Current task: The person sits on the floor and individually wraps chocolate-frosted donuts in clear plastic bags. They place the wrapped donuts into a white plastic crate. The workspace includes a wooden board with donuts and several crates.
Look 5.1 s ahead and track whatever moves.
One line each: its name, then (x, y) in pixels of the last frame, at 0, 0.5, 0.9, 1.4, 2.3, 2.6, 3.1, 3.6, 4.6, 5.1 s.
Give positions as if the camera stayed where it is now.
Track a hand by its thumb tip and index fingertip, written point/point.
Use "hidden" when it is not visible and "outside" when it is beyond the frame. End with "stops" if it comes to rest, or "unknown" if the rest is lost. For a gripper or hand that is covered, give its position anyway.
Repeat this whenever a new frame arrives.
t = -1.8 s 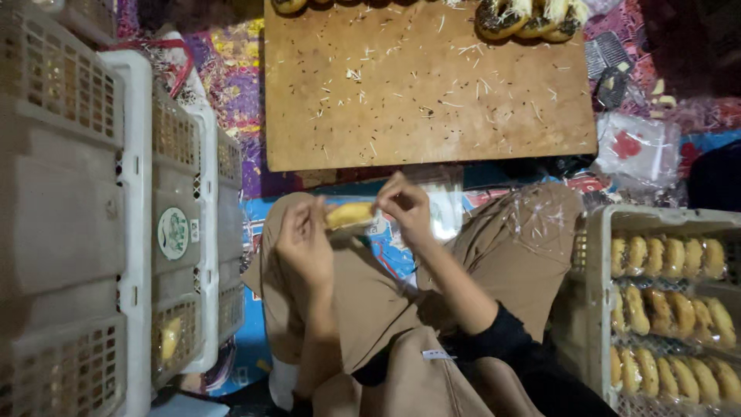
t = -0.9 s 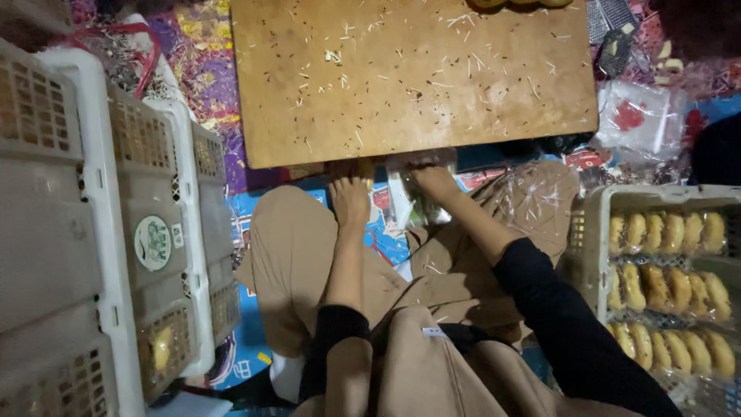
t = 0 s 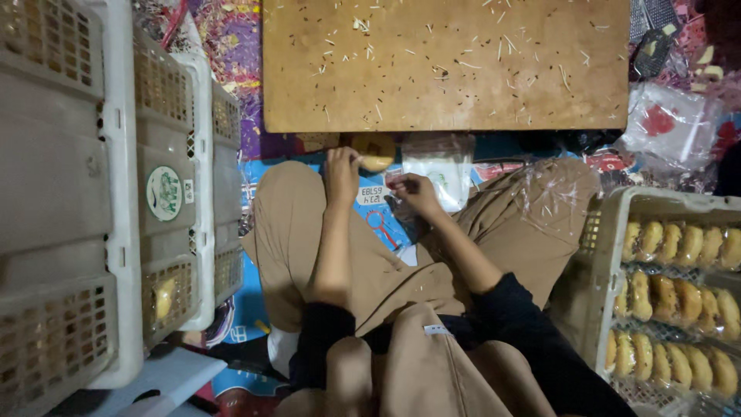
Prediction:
donut in clear plastic bag: (373, 152) (368, 223) (293, 178) (294, 204) (371, 148) stops
chocolate and cheese topped donut: outside outside outside outside outside outside outside (456, 76) (432, 199) (442, 198)
clear plastic bag with green logo: hidden hidden hidden hidden (437, 196) (519, 140) (372, 82) (334, 95) (403, 202) (444, 209)
left hand: (360, 158)/(355, 158) (333, 181)/(328, 182) (261, 191)/(262, 192) (275, 224)/(275, 229) (439, 189)/(441, 188) (523, 196)/(542, 179) (343, 66)/(358, 64) (295, 92)/(329, 67) (388, 201)/(373, 177) (429, 251)/(425, 240)
right hand: (391, 189)/(389, 178) (393, 181)/(390, 190) (340, 174)/(340, 171) (354, 187)/(361, 189) (446, 210)/(448, 206) (494, 161)/(493, 133) (468, 68)/(458, 41) (456, 85)/outside (428, 221)/(423, 180) (446, 248)/(441, 229)

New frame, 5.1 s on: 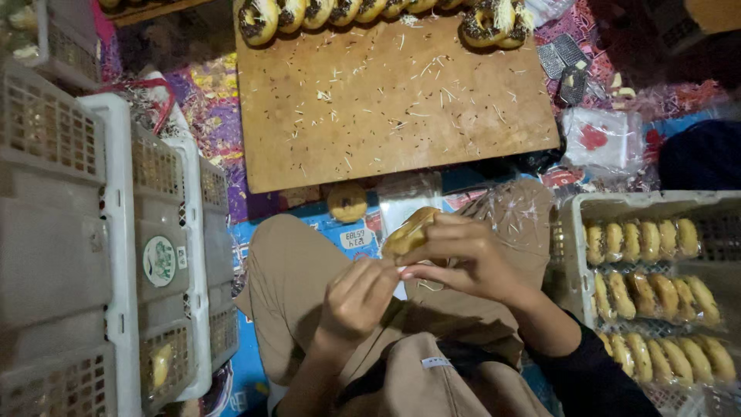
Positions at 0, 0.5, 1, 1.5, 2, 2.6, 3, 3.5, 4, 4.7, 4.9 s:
chocolate and cheese topped donut: (411, 234) (345, 278) (315, 276) (351, 209) (357, 210) (359, 214) (358, 213) (357, 210) (349, 195) stops
clear plastic bag with green logo: (408, 240) (348, 273) (314, 275) (348, 207) (354, 207) (356, 212) (357, 212) (356, 210) (349, 197) stops
clear plastic bag with green logo: hidden hidden (408, 221) (408, 217) (400, 219) (402, 225) (402, 224) (404, 228) (445, 193) (379, 148) (340, 159)
left hand: (400, 279)/(394, 269) (309, 268)/(306, 268) (290, 288)/(290, 291) (339, 200)/(329, 205) (374, 211)/(349, 211) (373, 213)/(351, 216) (373, 213)/(352, 218) (376, 212)/(350, 206) (472, 238)/(484, 217) (365, 160)/(373, 153) (313, 176)/(318, 167)
right hand: (416, 275)/(408, 258) (468, 234)/(464, 222) (340, 273)/(346, 281) (421, 211)/(424, 211) (401, 201)/(398, 185) (415, 212)/(407, 198) (412, 209)/(401, 191) (413, 211)/(407, 201) (453, 234)/(447, 215) (430, 212)/(409, 186) (476, 68)/outside

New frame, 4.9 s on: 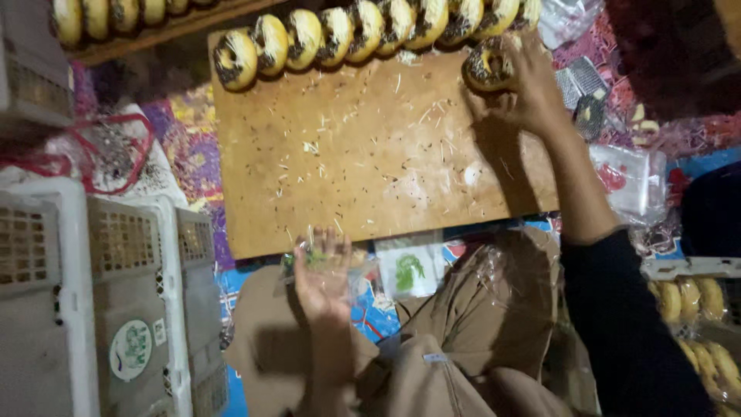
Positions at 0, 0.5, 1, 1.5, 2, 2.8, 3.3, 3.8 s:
chocolate and cheese topped donut: (492, 66) (421, 235) (358, 278) (406, 317) (395, 354) (342, 373) (298, 333) (323, 292)
clear plastic bag with green logo: (324, 262) (305, 252) (317, 345) (380, 377) outside outside (273, 391) (320, 308)
left hand: (298, 255)/(304, 241) (275, 246)/(296, 213) (329, 288)/(345, 245) (360, 327)/(341, 296) outside outside (255, 364)/(254, 359) (298, 302)/(289, 303)
right hand: (485, 120)/(503, 38) (419, 271)/(441, 186) (375, 335)/(403, 266) (396, 356)/(382, 322) outside/(388, 400) (416, 378)/(387, 402) (323, 327)/(330, 326) (402, 263)/(407, 260)

